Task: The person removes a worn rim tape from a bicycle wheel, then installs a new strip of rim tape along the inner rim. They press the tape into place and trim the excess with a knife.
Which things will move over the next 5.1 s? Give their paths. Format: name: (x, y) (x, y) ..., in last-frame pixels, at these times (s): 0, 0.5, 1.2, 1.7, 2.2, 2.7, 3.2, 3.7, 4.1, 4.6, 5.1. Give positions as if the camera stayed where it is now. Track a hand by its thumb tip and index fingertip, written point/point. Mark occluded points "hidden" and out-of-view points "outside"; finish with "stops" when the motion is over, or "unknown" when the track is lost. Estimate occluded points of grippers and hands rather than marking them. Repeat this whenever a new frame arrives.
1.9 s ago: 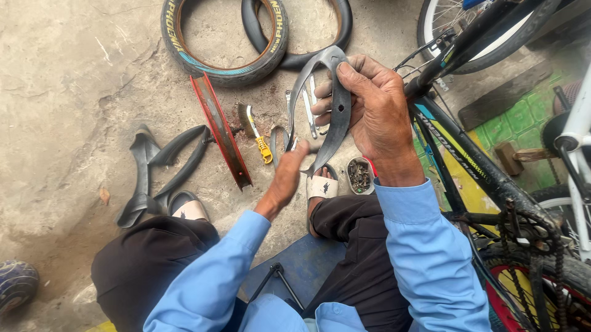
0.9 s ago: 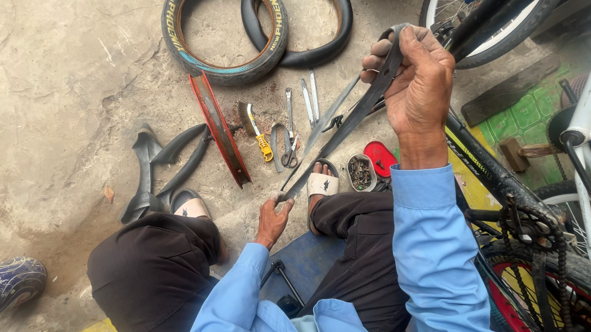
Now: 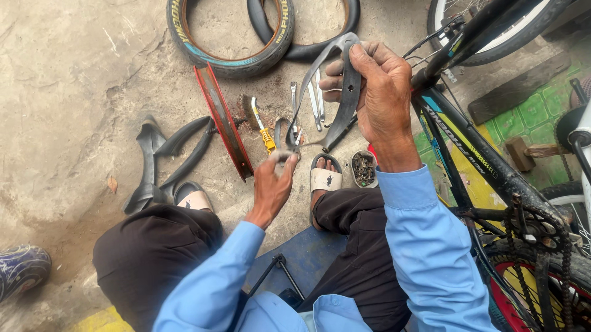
gray rubber rim strip: (321, 101) (289, 112) (277, 118) (281, 142) (288, 137) (273, 129) (278, 129) (284, 116) (272, 119) (260, 103) (247, 106)
small red spoked bicycle wheel: (223, 122) (223, 122) (223, 122) (223, 122) (230, 120) (233, 117) (242, 142) (245, 121) (230, 121) (247, 133) (248, 129)
left hand: (294, 159)/(295, 162) (290, 120)/(291, 112) (277, 113)/(279, 123) (272, 121)/(271, 125) (240, 138)/(227, 135) (248, 145)/(251, 144) (232, 124)/(235, 124) (226, 95)/(243, 95) (223, 104)/(238, 103) (228, 103)/(246, 106) (231, 102)/(240, 99)
right hand: (358, 50)/(347, 56) (312, 84)/(304, 85) (288, 100)/(291, 87) (279, 126)/(288, 131) (280, 120)/(280, 119) (280, 117)/(279, 113) (280, 112)/(278, 108) (293, 99)/(289, 96) (283, 107)/(280, 99) (267, 103)/(261, 92) (247, 118)/(244, 103)

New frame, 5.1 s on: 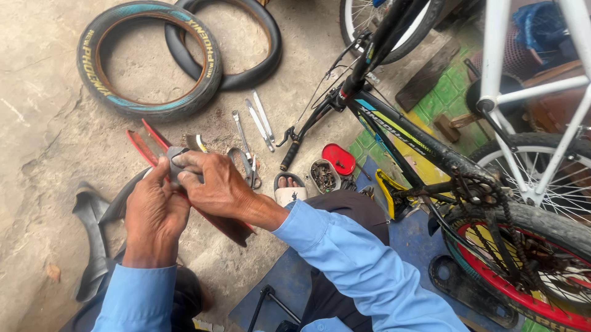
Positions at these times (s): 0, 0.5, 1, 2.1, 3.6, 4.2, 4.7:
gray rubber rim strip: (180, 161) (224, 159) (229, 162) (229, 154) (245, 135) (253, 126) (255, 132)
small red spoked bicycle wheel: (189, 183) (190, 188) (180, 180) (212, 200) (222, 202) (222, 198) (222, 197)
left hand: (162, 159)/(172, 153) (166, 168)/(176, 160) (178, 168)/(183, 153) (193, 170)/(221, 156) (228, 173)/(242, 182) (226, 173)/(240, 179) (221, 170)/(235, 179)
right hand: (184, 175)/(176, 158) (227, 147)/(217, 136) (228, 152)/(221, 135) (227, 151)/(220, 129) (241, 127)/(236, 104) (250, 116)/(248, 93) (256, 108)/(249, 88)

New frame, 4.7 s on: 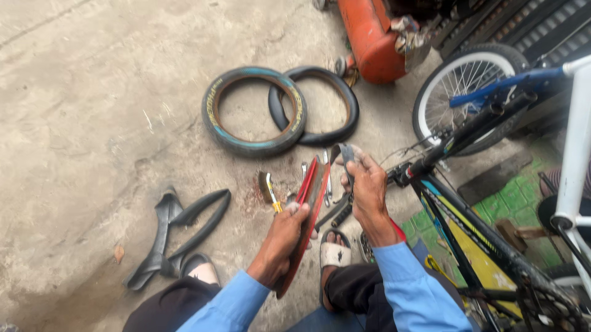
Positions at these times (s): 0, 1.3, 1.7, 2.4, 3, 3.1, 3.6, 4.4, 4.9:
gray rubber rim strip: (340, 180) (348, 181) (334, 178) (307, 178) (291, 184) (291, 186) (282, 182) (274, 182) (268, 185)
small red spoked bicycle wheel: (303, 224) (305, 212) (301, 211) (296, 213) (287, 215) (286, 217) (278, 200) (272, 198) (269, 193)
left hand: (306, 202)/(312, 213) (307, 201)/(314, 209) (306, 200)/(312, 210) (299, 187)/(307, 199) (289, 190)/(301, 197) (288, 192)/(299, 196) (274, 184)/(286, 186) (270, 182)/(273, 185) (269, 187)/(271, 188)
right hand: (347, 162)/(345, 145) (357, 154)/(354, 138) (335, 164)/(332, 151) (310, 182)/(309, 170) (300, 198)/(300, 183) (299, 199)/(298, 185) (297, 198)/(296, 180) (297, 202)/(296, 195) (296, 205)/(296, 198)

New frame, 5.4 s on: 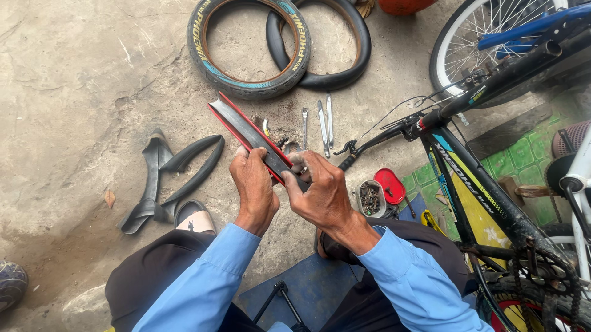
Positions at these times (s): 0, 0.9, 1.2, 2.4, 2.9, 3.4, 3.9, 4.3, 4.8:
gray rubber rim strip: (260, 148) (249, 148) (249, 151) (257, 160) (247, 147) (255, 147) (269, 150) (277, 153) (276, 153)
small red spoked bicycle wheel: (266, 154) (251, 148) (250, 151) (260, 160) (249, 148) (253, 154) (271, 161) (278, 168) (279, 164)
left hand: (261, 149)/(262, 150) (234, 139)/(234, 137) (233, 144)/(235, 140) (234, 138)/(235, 133) (225, 136)/(232, 132) (236, 126)/(237, 126) (263, 137)/(246, 126) (272, 146)/(273, 143) (281, 154)/(275, 145)
right hand: (287, 175)/(291, 159) (291, 176)/(295, 166) (290, 178)/(296, 168) (289, 175)/(297, 168) (287, 170)/(294, 162) (285, 170)/(290, 165) (286, 167)/(291, 166) (288, 162)/(293, 163) (289, 161)/(290, 159)

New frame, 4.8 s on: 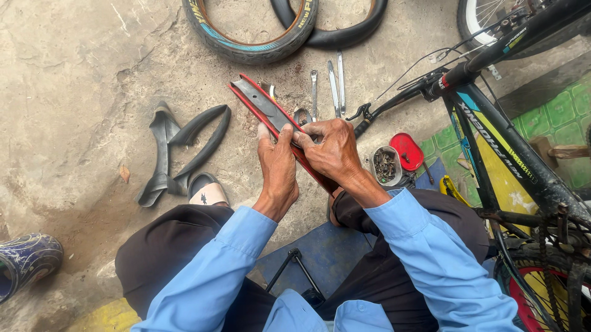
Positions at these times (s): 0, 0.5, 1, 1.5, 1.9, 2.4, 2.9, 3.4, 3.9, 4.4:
gray rubber rim strip: (282, 124) (266, 114) (257, 120) (236, 120) (210, 128) (193, 132) (196, 130) (234, 130) (237, 139) (238, 140)
small red spoked bicycle wheel: (285, 137) (269, 122) (256, 125) (236, 118) (210, 113) (197, 111) (197, 113) (234, 128) (235, 138) (236, 137)
left hand: (287, 126)/(281, 116) (273, 121)/(265, 107) (249, 110)/(247, 101) (205, 95)/(207, 87) (152, 89)/(165, 82) (124, 89)/(137, 81) (136, 91)/(149, 82) (198, 99)/(200, 93) (207, 101)/(214, 104) (213, 106)/(214, 115)
right hand: (295, 133)/(297, 131) (283, 131)/(286, 121) (285, 143)/(287, 135) (278, 150)/(281, 145) (278, 158)/(277, 150) (279, 161)/(277, 150) (280, 160)/(274, 142) (278, 168)/(280, 159) (270, 179)/(274, 173) (269, 178)/(271, 171)

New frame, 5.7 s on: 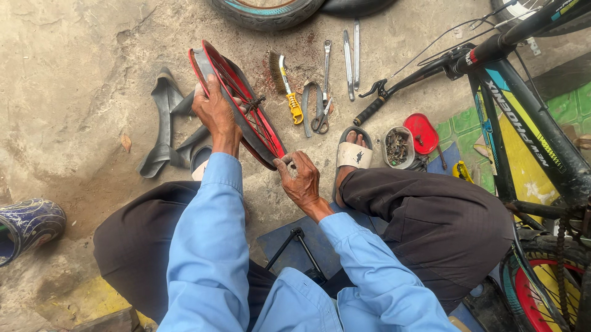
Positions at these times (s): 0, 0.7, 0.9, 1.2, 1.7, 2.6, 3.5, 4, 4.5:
gray rubber rim strip: (235, 115) (249, 117) (255, 116) (253, 110) (260, 110) (235, 87) (224, 91) (213, 88) (193, 84)
small red spoked bicycle wheel: (238, 107) (254, 110) (258, 108) (255, 101) (251, 94) (214, 61) (195, 46) (191, 43) (174, 39)
left hand: (210, 76)/(218, 79) (238, 90)/(244, 91) (247, 93)/(254, 97) (248, 88)/(254, 96) (247, 78)/(252, 79) (161, 4)/(196, 9) outside/(134, 15) outside/(115, 22) (59, 3)/(94, 19)
right hand: (276, 161)/(285, 162) (293, 114)/(294, 118) (286, 105)/(286, 107) (270, 95)/(271, 84) (267, 74)/(263, 81) (293, 38)/(286, 33) (309, 43)/(297, 49) (310, 49)/(297, 58) (298, 64)/(289, 74)

